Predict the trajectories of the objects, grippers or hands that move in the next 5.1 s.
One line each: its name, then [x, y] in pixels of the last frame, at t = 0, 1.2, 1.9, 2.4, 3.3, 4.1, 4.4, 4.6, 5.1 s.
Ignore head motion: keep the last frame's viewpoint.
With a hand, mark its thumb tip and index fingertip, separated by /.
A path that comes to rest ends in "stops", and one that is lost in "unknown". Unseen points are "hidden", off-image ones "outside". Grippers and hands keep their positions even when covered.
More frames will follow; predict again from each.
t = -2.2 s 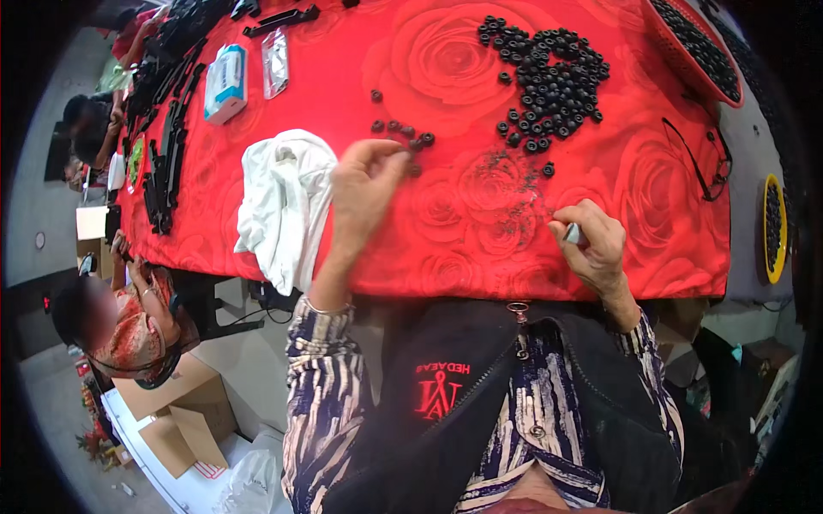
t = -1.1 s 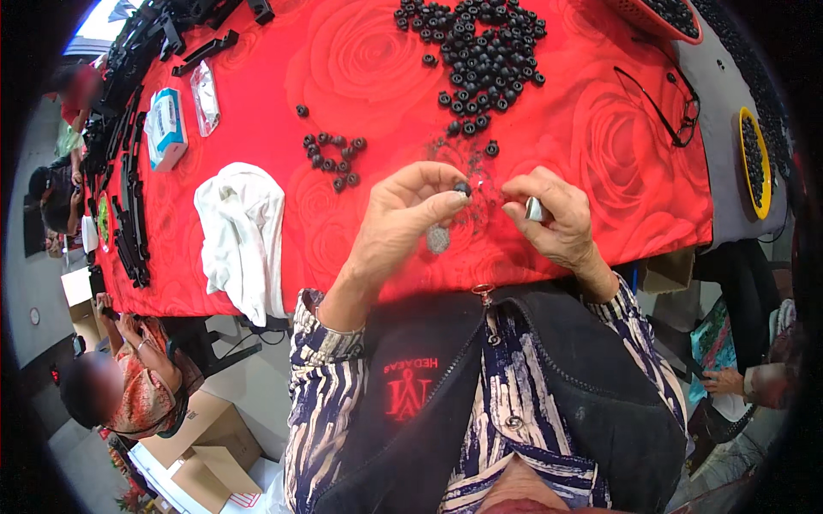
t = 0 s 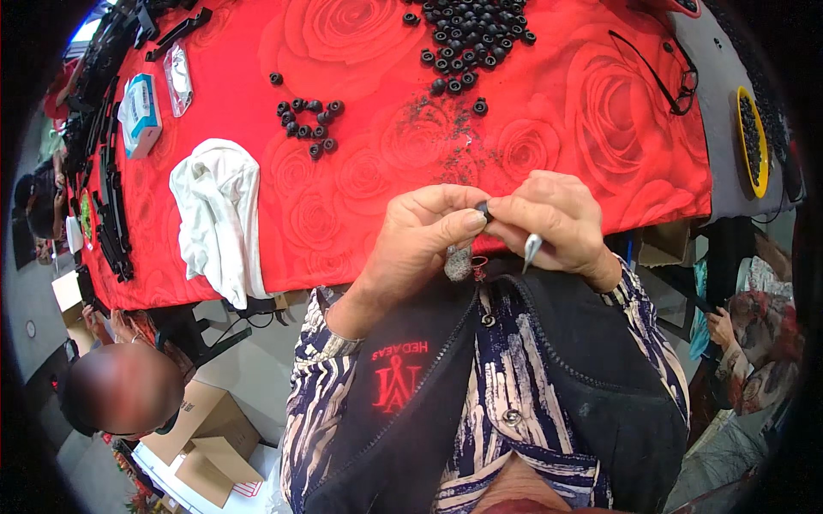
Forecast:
small knife with white wrapped handle: [532, 245] [500, 194] [507, 208] [498, 201] [496, 192] [520, 182] [518, 150] [535, 136] [535, 133]
small tool with gray wrapped handle: [458, 262] [459, 256] [450, 237] [456, 251] [454, 260] [404, 231] [411, 230] [416, 229] [427, 227]
black plastic cap: [484, 211] [483, 207] [460, 179] [476, 193] [476, 208] [411, 172] [287, 133] [292, 142] [305, 166]
black plastic cap: [480, 107] [480, 107] [480, 107] [480, 107] [480, 107] [480, 107] [480, 107] [480, 107] [466, 137]
left hand: [470, 217]/[484, 202] [474, 216]/[484, 197] [445, 186]/[457, 173] [454, 189]/[471, 181] [464, 213]/[474, 193] [404, 187]/[413, 172] [296, 142]/[287, 132] [366, 115]/[360, 96] [475, 119]/[483, 102]
right hand: [489, 229]/[496, 199] [502, 205]/[493, 187] [506, 217]/[498, 205] [481, 204]/[477, 176] [497, 203]/[489, 182] [517, 195]/[508, 178] [518, 157]/[510, 140] [530, 147]/[529, 130] [530, 145]/[533, 123]

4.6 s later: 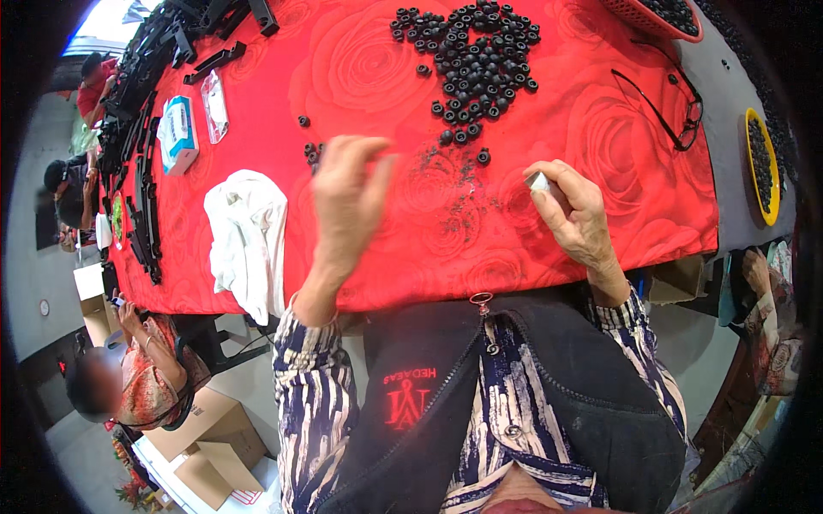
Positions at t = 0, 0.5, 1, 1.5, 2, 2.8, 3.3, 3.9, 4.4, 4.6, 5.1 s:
small knife with white wrapped handle: [538, 182] [539, 179] [511, 199] [500, 239] [509, 257] [505, 219] [500, 223] [494, 227] [496, 240] [491, 251] [512, 251]
small tool with gray wrapped handle: [423, 267] [434, 266] [444, 265] [455, 284] [445, 284] [455, 282] [457, 283] [457, 287] [458, 291] [456, 282] [453, 297]
black plastic cap: [319, 181] [329, 204] stops
black plastic cap: [484, 157] [470, 186] [454, 218] [469, 239] [472, 246] [468, 235] [476, 238] [475, 239] [477, 247] [465, 232] [481, 251]
left hand: [385, 161]/[379, 143] [485, 165]/[492, 149] [446, 215]/[462, 199] [456, 223]/[478, 226] [464, 243]/[481, 234] [464, 245]/[476, 226] [471, 246]/[481, 229] [466, 243]/[480, 231] [465, 246]/[481, 238] [461, 224]/[479, 219] [468, 246]/[487, 242]
right hand: [533, 193]/[533, 176] [534, 190]/[537, 169] [512, 210]/[506, 191] [489, 247]/[476, 219] [482, 253]/[473, 230] [505, 227]/[493, 203] unknown

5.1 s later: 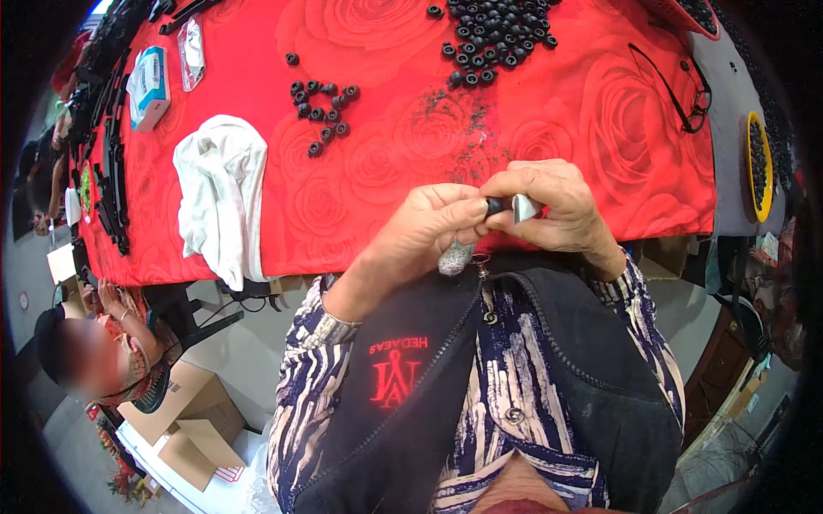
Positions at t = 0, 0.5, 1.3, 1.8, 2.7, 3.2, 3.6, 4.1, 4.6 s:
small knife with white wrapped handle: [523, 208] [540, 236] [508, 190] [505, 186] [511, 196] [512, 188] [529, 146] stops
small tool with gray wrapped handle: [455, 257] [467, 256] [465, 253] [465, 246] [464, 240] [456, 231] [399, 183] [336, 134] [289, 100]
black plastic cap: [495, 206] [496, 205] [489, 202] [488, 197] [483, 185] [468, 173] [331, 125] hidden hidden
bunch of black plastic caps: [323, 108] [323, 108] [323, 108] [323, 108] [323, 108] [323, 108] [323, 108] [323, 108] [342, 102]
left hand: [474, 200]/[493, 197] [478, 207]/[495, 196] [475, 206]/[489, 192] [476, 202]/[487, 190] [466, 183]/[478, 175] [455, 172]/[467, 166] [334, 135]/[325, 128] [295, 66]/[281, 56] [385, 104]/[356, 73]
right hand: [492, 225]/[489, 194] [498, 218]/[506, 190] [508, 199]/[500, 185] [507, 195]/[502, 182] [489, 198]/[488, 169] [491, 210]/[490, 172] [517, 159]/[516, 130] [515, 159]/[514, 135] [508, 151]/[509, 129]

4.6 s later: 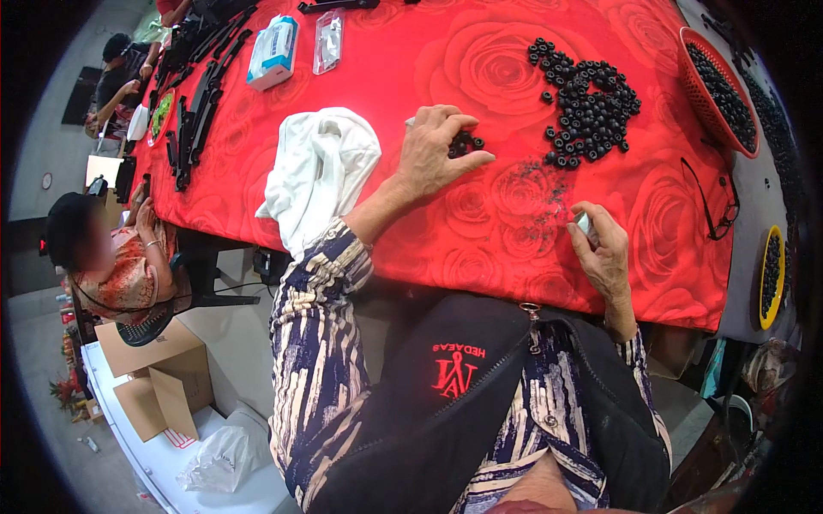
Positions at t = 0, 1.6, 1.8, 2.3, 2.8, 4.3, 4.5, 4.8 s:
small knife with white wrapped handle: [584, 224] [576, 225] [574, 224] [580, 222] [586, 219] [556, 225] stops
small tool with gray wrapped handle: [410, 123] hidden [399, 141] [373, 174] hidden [478, 122] stops
bunch of black plastic caps: [463, 144] [437, 163] [443, 170] [408, 211] [371, 258] hidden hidden hidden
left hand: [487, 158]/[471, 124] [460, 167]/[449, 132] [465, 174]/[462, 150] [433, 206]/[428, 193] [397, 247]/[390, 237] [536, 165]/[532, 148] [539, 162]/[537, 147] [540, 157]/[539, 147]
right hand: [571, 226]/[577, 208] [566, 226]/[571, 207] [567, 227]/[571, 207] [572, 225]/[574, 204] [578, 218]/[580, 200] [554, 230]/[561, 214] stops

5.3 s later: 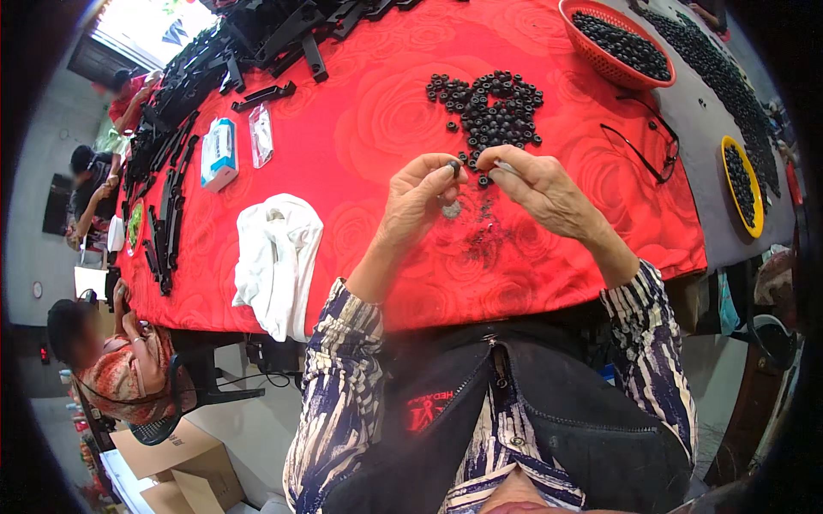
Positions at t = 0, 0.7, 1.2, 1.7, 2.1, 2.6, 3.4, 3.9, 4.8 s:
small knife with white wrapped handle: [504, 167] [493, 181] [499, 223] [488, 182] [486, 192] [485, 193] [481, 212] [495, 204] [497, 183]
small tool with gray wrapped handle: [451, 208] [457, 221] [462, 237] [462, 233] [463, 232] [463, 233] [450, 219] [465, 235] [469, 236]
black plastic cap: [454, 168] [463, 181] [469, 194] [469, 193] [470, 193] [471, 192] [449, 170] [473, 186] [476, 190]
left hand: [445, 168]/[454, 161] [453, 187]/[462, 178] [461, 207]/[473, 200] [461, 209]/[470, 198] [463, 209]/[470, 195] [463, 206]/[472, 198] [441, 183]/[452, 183] [463, 199]/[471, 196] [470, 204]/[477, 200]
right hand: [494, 180]/[487, 169] [476, 197]/[472, 171] [478, 216]/[474, 190] [496, 186]/[483, 177] [493, 197]/[486, 186] [490, 198]/[485, 188] [485, 217]/[481, 208] [492, 214]/[480, 181] [500, 192]/[487, 177]

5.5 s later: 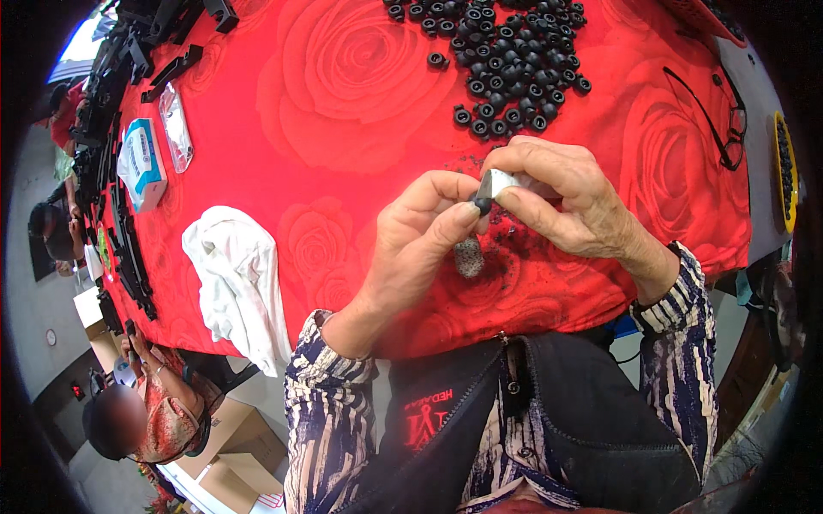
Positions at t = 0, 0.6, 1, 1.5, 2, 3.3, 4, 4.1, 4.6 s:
small knife with white wrapped handle: [498, 184] [492, 209] [510, 165] [499, 182] [499, 185] [503, 230] [499, 181] stops
small tool with gray wrapped handle: [468, 257] [458, 251] [454, 244] [462, 252] stops
black plastic cap: [481, 203] [464, 188] [464, 189] [478, 200] stops
left hand: [468, 208]/[479, 192] [450, 195]/[463, 182] [449, 197]/[461, 178] [464, 209]/[474, 186] [467, 210]/[475, 188] [460, 199]/[475, 183] [466, 212]/[474, 190] stops
right hand: [505, 194]/[491, 168] [500, 211]/[490, 191] [514, 178]/[503, 155] [504, 192]/[493, 169] [504, 194]/[493, 170] [511, 235]/[482, 188] [506, 199]/[499, 169] stops

